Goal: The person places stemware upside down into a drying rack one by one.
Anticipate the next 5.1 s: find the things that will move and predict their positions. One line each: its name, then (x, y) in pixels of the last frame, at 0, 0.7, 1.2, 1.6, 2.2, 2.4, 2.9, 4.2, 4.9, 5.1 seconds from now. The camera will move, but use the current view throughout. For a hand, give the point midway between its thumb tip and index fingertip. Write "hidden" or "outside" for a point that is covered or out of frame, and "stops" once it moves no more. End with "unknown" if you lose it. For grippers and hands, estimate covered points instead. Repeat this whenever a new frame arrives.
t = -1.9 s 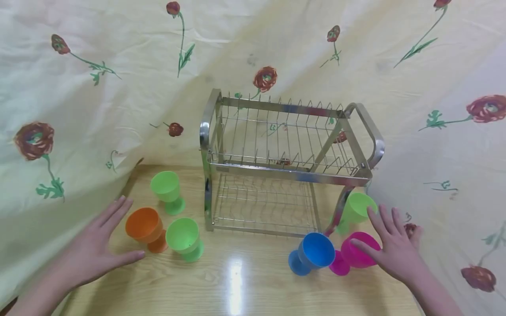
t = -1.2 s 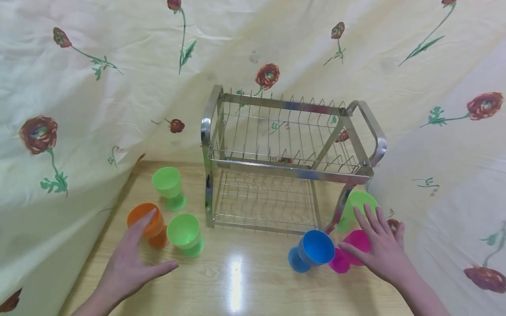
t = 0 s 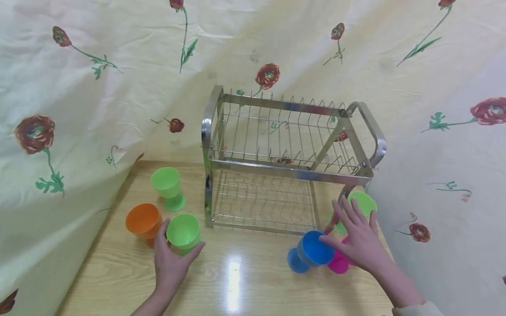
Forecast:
green plastic goblet: (185, 234) (190, 232) (208, 224) (213, 220) (215, 216) (216, 216) (225, 225) (221, 228) (223, 228) (226, 230)
left hand: (193, 232) (195, 225) (205, 217) (209, 212) (211, 210) (211, 210) (212, 219) (212, 234) (213, 240) (215, 241)
right hand: (334, 219) (308, 221) (263, 229) (245, 227) (241, 230) (241, 230) (251, 232) (252, 227) (253, 243) (252, 238)

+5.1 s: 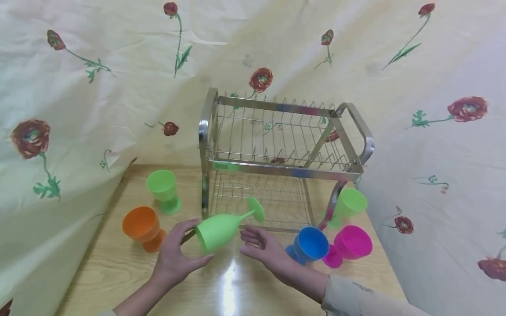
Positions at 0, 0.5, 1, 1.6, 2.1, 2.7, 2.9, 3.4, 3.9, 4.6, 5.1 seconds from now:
green plastic goblet: (225, 228) (228, 225) (230, 223) (234, 222) (235, 220) (238, 224) (241, 228) (239, 235) (259, 205) (322, 122) (338, 96)
left hand: (215, 240) (218, 238) (222, 240) (227, 240) (229, 240) (228, 240) (214, 224) (203, 140) (214, 128) (216, 131) (216, 132)
right hand: (251, 236) (243, 230) (242, 227) (242, 224) (242, 221) (246, 225) (250, 229) (249, 235) (270, 209) (328, 130) (346, 101)

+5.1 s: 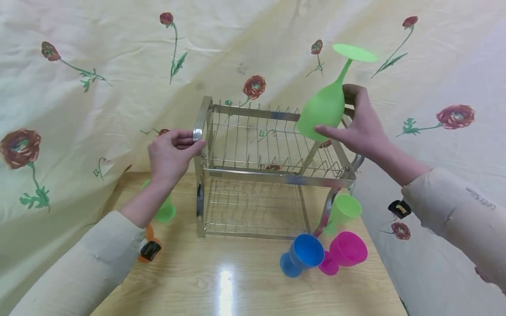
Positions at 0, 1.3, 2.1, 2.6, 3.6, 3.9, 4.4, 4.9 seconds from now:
green plastic goblet: (328, 104) (316, 121) stops
left hand: (210, 139) (208, 140) (208, 138) (183, 150) (141, 220) (141, 226) (142, 226) (147, 231)
right hand: (336, 109) (325, 122) (339, 121) (298, 157) (242, 221) (243, 224) (243, 227) (239, 231)

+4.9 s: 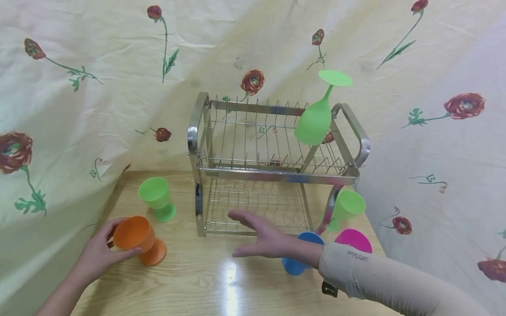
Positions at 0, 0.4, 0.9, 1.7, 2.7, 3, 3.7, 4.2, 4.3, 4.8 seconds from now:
orange plastic goblet: (138, 238) (166, 242) (192, 241) (199, 239) (215, 242) (218, 242) (214, 246) (204, 248) (202, 246) (214, 241)
left hand: (144, 234) (169, 236) (196, 232) (202, 230) (201, 235) (207, 235) (206, 241) (196, 246) (193, 247) (205, 249)
right hand: (239, 233) (228, 239) (223, 245) (226, 249) (243, 245) (245, 243) (243, 246) (237, 232) (236, 234) (243, 249)

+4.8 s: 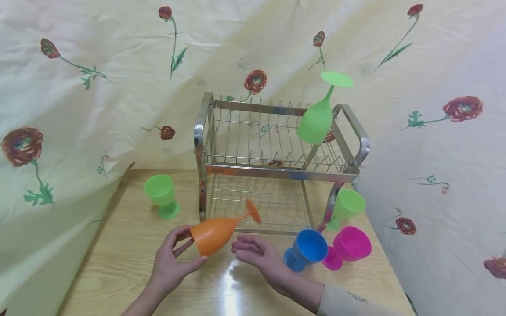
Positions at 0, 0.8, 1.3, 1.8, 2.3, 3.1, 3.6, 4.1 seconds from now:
orange plastic goblet: (220, 232) (227, 224) (225, 219) (226, 218) (230, 231) (255, 241) (286, 194) (307, 103)
left hand: (208, 243) (219, 241) (219, 237) (222, 238) (218, 246) (200, 143) (206, 128) (209, 130)
right hand: (246, 243) (242, 225) (234, 219) (235, 218) (240, 231) (264, 240) (295, 200) (314, 107)

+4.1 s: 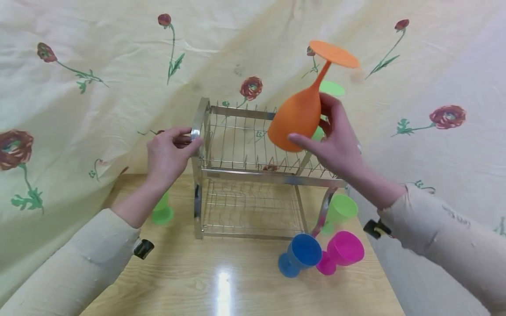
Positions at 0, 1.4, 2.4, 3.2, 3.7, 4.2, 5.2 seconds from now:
orange plastic goblet: (303, 110) (269, 118) stops
left hand: (206, 135) (208, 137) (208, 138) (190, 144) (159, 178) (156, 186) (162, 193)
right hand: (309, 114) (277, 121) (291, 124) (289, 147) (253, 198) (242, 222) (244, 237)

